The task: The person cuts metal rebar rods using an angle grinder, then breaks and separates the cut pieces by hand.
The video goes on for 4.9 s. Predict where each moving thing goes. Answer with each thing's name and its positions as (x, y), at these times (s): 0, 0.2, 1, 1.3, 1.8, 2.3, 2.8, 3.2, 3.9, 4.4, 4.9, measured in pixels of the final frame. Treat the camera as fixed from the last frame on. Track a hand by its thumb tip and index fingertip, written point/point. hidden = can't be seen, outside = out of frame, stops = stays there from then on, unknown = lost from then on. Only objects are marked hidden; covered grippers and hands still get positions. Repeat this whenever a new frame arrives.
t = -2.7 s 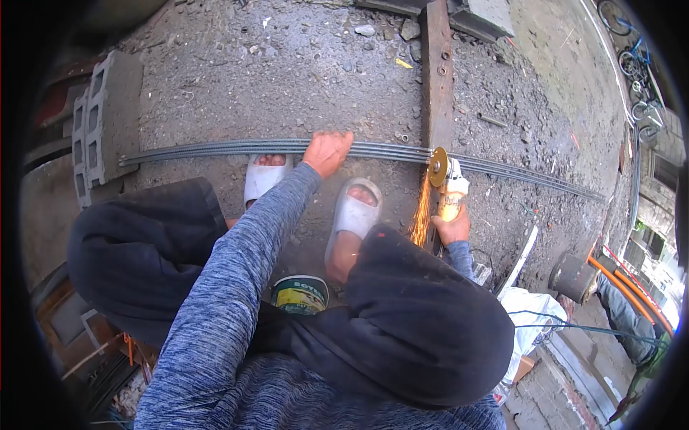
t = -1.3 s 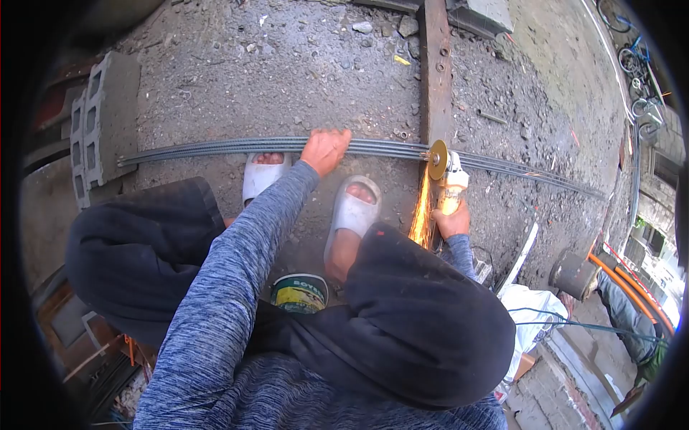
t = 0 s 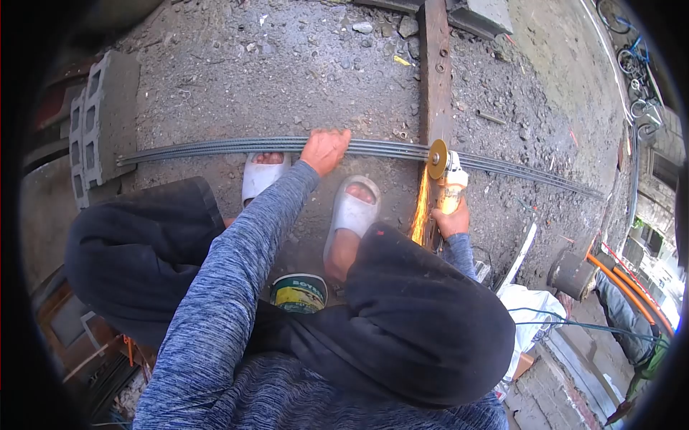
yellow angle grinder: (452, 188) (452, 189) (451, 192) (452, 185) (453, 183) (451, 190) (452, 182) (451, 186) (451, 203) (476, 241) (467, 245)
left hand: (339, 144)/(340, 142) (339, 144)/(339, 142) (339, 144)/(340, 141) (338, 145)/(340, 141) (339, 145)/(340, 142) (339, 145)/(340, 142) (339, 144)/(340, 141) (339, 145)/(340, 142) (348, 152)/(349, 135) (424, 248)/(424, 242) (420, 246)/(422, 232)
right hand: (436, 209)/(450, 199) (436, 210)/(450, 200) (435, 213)/(450, 203) (435, 206)/(450, 197) (435, 204)/(450, 195) (435, 213)/(450, 202) (436, 204)/(451, 193) (435, 209)/(450, 198) (433, 222)/(447, 216) (473, 233)/(462, 229) (461, 224)/(453, 219)

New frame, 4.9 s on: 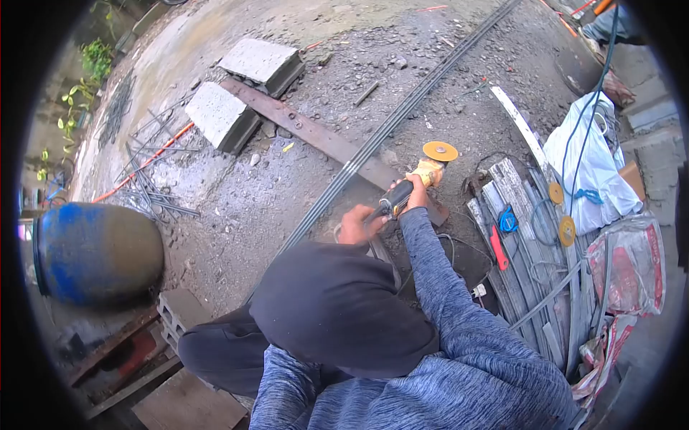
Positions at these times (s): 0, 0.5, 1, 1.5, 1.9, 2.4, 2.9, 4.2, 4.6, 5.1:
yellow angle grinder: (420, 181) (436, 177) stops
thin steel rebar rod: hidden hidden hidden hidden hidden (292, 233) (286, 236) (252, 206) (270, 240) (105, 194)
left hand: (385, 223)/(377, 214) (336, 231)/(334, 228) (308, 242)/(306, 243) (299, 239)/(298, 241) (283, 230)/(282, 231) (291, 236)/(286, 240) (291, 238)/(289, 244) (267, 200)/(257, 211) (275, 229)/(274, 247) (130, 165)/(112, 167)
right hand: (408, 174)/(404, 178) (427, 177)/(427, 180) (429, 175)/(432, 179) (429, 171)/(432, 178) (430, 171)/(432, 178) (433, 175)/(442, 181) (362, 148)/(365, 137) (358, 151)/(370, 141) stops

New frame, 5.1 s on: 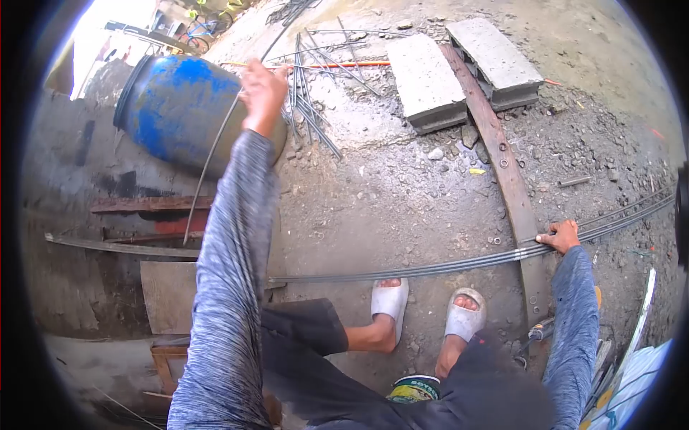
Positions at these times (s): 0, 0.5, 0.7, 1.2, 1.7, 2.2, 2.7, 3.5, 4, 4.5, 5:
thin steel rebar rod: (375, 274) (375, 274) (432, 265) (427, 264) (446, 256) (429, 263) (347, 225) (272, 75) hidden hidden hidden
thin steel rebar rod: hidden hidden hidden hidden hidden hidden hidden (397, 272) (397, 272) (390, 266) (382, 271)
left hand: (296, 74)/(270, 62) (420, 271)/(416, 270) (421, 268)/(413, 268) (418, 264)/(407, 269) (439, 256)/(420, 258) (423, 262)/(410, 263) (453, 247)/(431, 244) (338, 104)/(327, 90) (418, 271)/(413, 272) (421, 266)/(409, 276) (419, 272)/(405, 281)
right hand: (538, 241)/(551, 237) (538, 241)/(551, 230) (541, 247)/(552, 224) (539, 244)/(548, 234) (535, 249)/(546, 240) (536, 248)/(547, 239) (536, 248)/(551, 242) (537, 247)/(551, 240) (537, 249)/(550, 232) stops

